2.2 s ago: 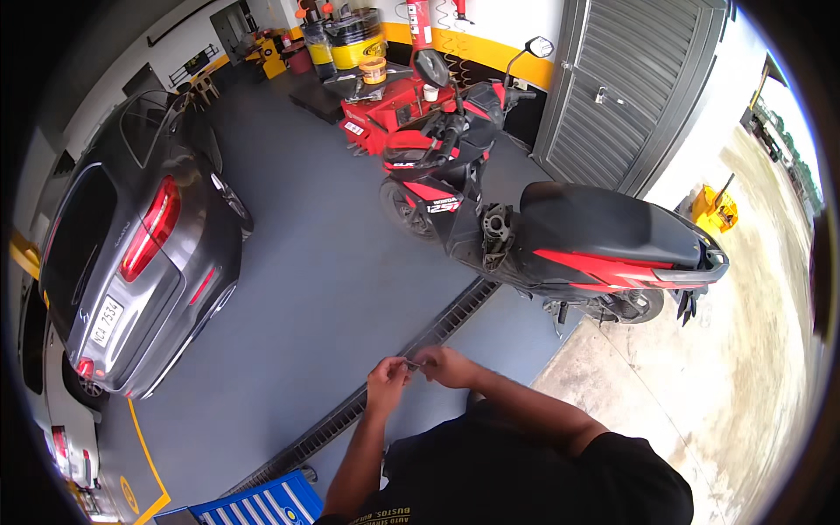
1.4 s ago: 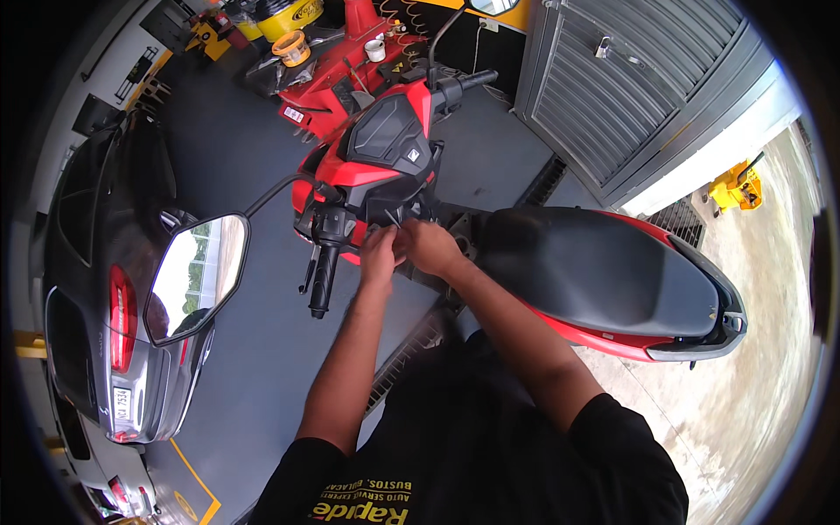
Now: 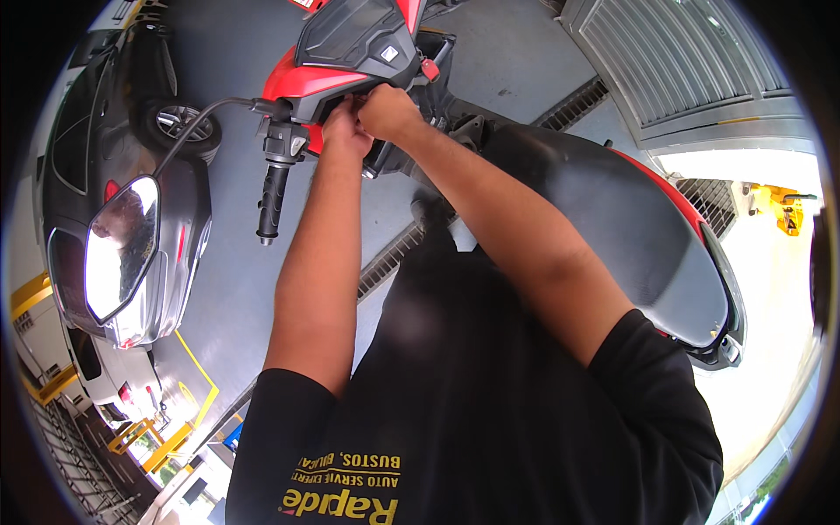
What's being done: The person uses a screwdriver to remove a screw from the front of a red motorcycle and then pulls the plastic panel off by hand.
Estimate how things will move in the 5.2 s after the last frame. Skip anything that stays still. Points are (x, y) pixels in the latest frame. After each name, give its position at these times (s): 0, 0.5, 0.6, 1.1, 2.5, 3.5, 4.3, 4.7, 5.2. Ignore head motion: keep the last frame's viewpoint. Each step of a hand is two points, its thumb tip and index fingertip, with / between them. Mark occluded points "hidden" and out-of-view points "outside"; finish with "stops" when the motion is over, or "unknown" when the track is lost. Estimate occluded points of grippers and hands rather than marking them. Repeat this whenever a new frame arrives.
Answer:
silver L-shaped hex key: hidden (372, 101) (375, 94) (376, 96) (395, 102) (390, 95) (393, 102) (399, 97) (389, 102)
left hand: (345, 95)/(356, 93) (359, 87)/(371, 85) (360, 86)/(372, 85) (357, 86)/(366, 84) (375, 87)/(379, 90) (381, 85)/(384, 88) (372, 89)/(381, 89) (375, 86)/(376, 89) (373, 91)/(383, 89)
right hand: (364, 108)/(368, 111) (372, 87)/(366, 105) (369, 93)/(370, 108) (373, 103)/(378, 98) (395, 108)/(405, 108) (389, 103)/(398, 103) (387, 105)/(397, 114) (390, 97)/(404, 97) (388, 107)/(399, 107)

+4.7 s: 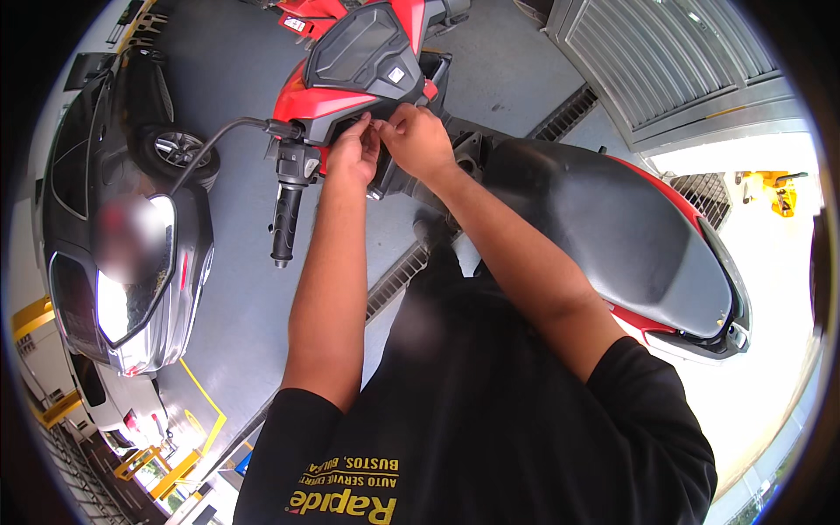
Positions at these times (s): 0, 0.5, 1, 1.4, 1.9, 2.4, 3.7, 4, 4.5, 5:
left hand: (364, 115)/(365, 119) (362, 121)/(372, 118) (361, 120)/(368, 119) (360, 121)/(363, 120) (366, 123)/(370, 121) (365, 123)/(373, 124) (368, 127)/(371, 128) stops
right hand: (380, 126)/(394, 124) (379, 135)/(389, 134) (381, 141)/(380, 135) (377, 126)/(391, 125) (377, 136)/(386, 134) (383, 134)/(388, 130) (385, 140)/(385, 139) (385, 137)/(389, 145) (383, 143)/(386, 142) (376, 147)/(378, 149)

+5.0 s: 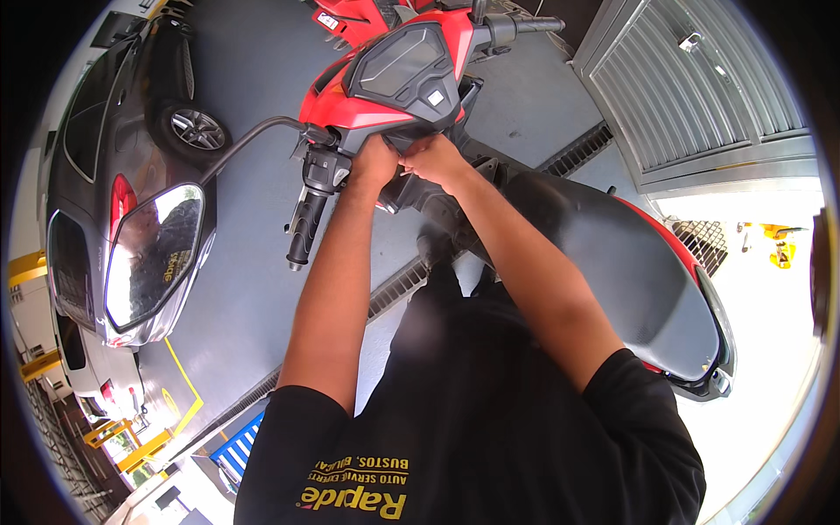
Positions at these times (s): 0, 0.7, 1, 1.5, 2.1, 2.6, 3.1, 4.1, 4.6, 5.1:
silver L-shaped hex key: hidden hidden (398, 154) (407, 155) (406, 154) (409, 148) (438, 158) (477, 222) (488, 146) (450, 108)
red and black scooter handlebar with dashboard: (404, 75) (404, 75) (404, 75) (404, 75) (412, 74) (412, 70) (416, 75) (422, 87) (429, 76) (355, 110)
left hand: (391, 143)/(384, 130) (387, 140)/(378, 134) (384, 138)/(376, 126) (383, 143)/(373, 131) (382, 134)/(379, 125) (384, 130)/(380, 128) (384, 141)/(381, 138) (385, 229)/(378, 210) (307, 192)/(289, 177) (329, 282)/(312, 259)
right hand: (401, 161)/(403, 163) (414, 161)/(412, 162) (413, 158)/(409, 156) (414, 159)/(414, 156) (413, 161)/(412, 156) (415, 155)/(412, 153) (455, 174)/(452, 172) (490, 235)/(491, 235) (500, 159)/(498, 164) (466, 117)/(463, 120)

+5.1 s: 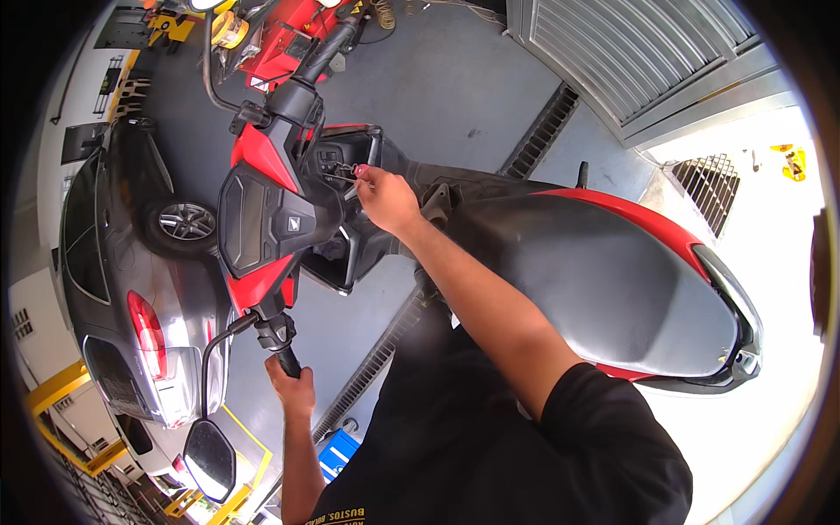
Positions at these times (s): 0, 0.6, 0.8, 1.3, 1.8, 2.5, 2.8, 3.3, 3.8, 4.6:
silver L-shaped hex key: (344, 179) (333, 175) (330, 172) (330, 175) (328, 173) (319, 193) (318, 193) (310, 190) (302, 188) (303, 182)
red and black scooter handlebar with dashboard: (262, 220) (265, 224) (265, 224) (265, 224) (256, 230) (258, 262) (262, 261) (269, 259) (278, 254) (279, 253)
left hand: (302, 369)/(283, 354) (334, 186)/(355, 169) (332, 184)/(352, 165) (353, 192)/(341, 186) (262, 190)/(214, 198) (251, 224)/(210, 265) (252, 223)/(211, 265) (258, 219)/(211, 255) (263, 215)/(222, 250) (268, 210)/(223, 244)
right hand: (362, 182)/(365, 183) (346, 176)/(349, 179) (347, 175)/(351, 177) (348, 176)/(347, 185) (345, 186)/(346, 191) (331, 197)/(334, 202) (328, 198)/(332, 203) (300, 193)/(313, 193) (303, 200)/(313, 197) (310, 186)/(319, 189)

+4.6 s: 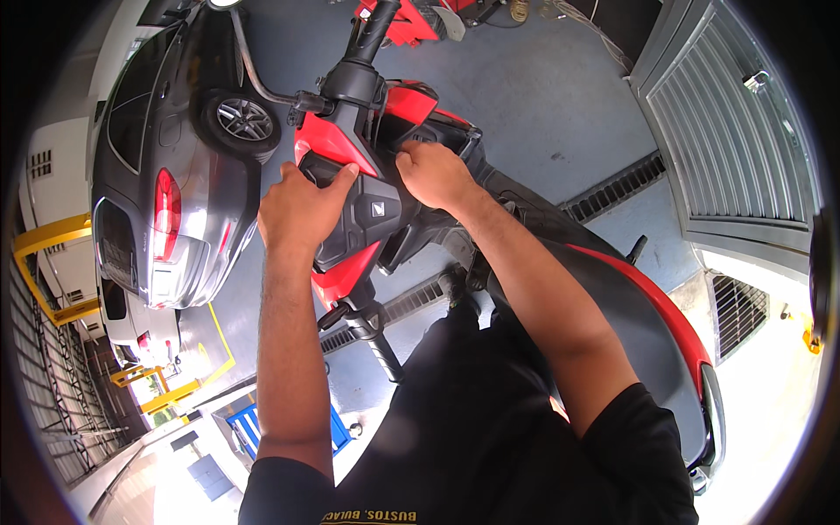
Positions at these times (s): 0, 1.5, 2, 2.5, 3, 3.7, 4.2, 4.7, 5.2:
silver L-shaped hex key: (395, 151) (418, 160) (418, 156) (418, 153) (415, 156) (419, 150) (429, 153) (415, 153) (419, 155)
left hand: (355, 170)/(290, 181) (394, 150)/(403, 153) (397, 154)/(403, 148) (393, 157)/(402, 151) (394, 153)/(406, 146) (393, 156)/(404, 149) (394, 150)/(401, 144) (396, 155)/(403, 149) (396, 159)/(401, 147)
right hand: (403, 159)/(407, 163) (416, 166)/(415, 161) (422, 166)/(419, 155) (421, 164)/(418, 154) (417, 170)/(415, 159) (428, 159)/(426, 150) (433, 160)/(438, 150) (425, 162)/(426, 148) (424, 164)/(426, 162)

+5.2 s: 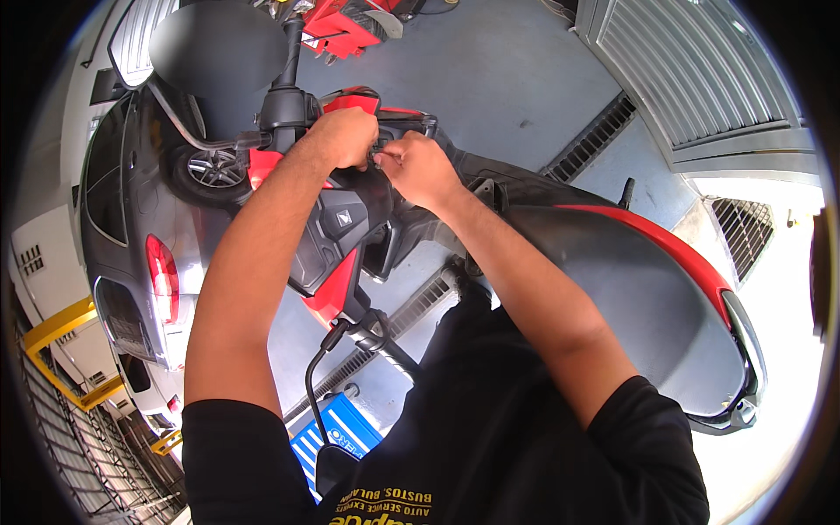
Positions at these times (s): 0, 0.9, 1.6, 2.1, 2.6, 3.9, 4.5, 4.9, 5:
silver L-shaped hex key: (377, 156) (379, 153) (379, 159) (368, 160) (353, 163) (315, 127) (312, 131) (312, 128) (312, 124)
left hand: (356, 166)/(358, 152) (357, 162)/(359, 150) (358, 147)/(355, 147) (353, 147)/(356, 145) (327, 175)/(319, 172) (298, 150)/(293, 157) (294, 149)/(291, 157) (297, 151)/(293, 158) (299, 146)/(297, 154)
right hand: (382, 163)/(385, 161) (383, 160)/(386, 164) (382, 173)/(387, 171) (422, 173)/(423, 174) (366, 149)/(357, 151) (360, 157)/(359, 153) (390, 238)/(393, 232) (403, 242)/(406, 238) (406, 235)/(408, 231)

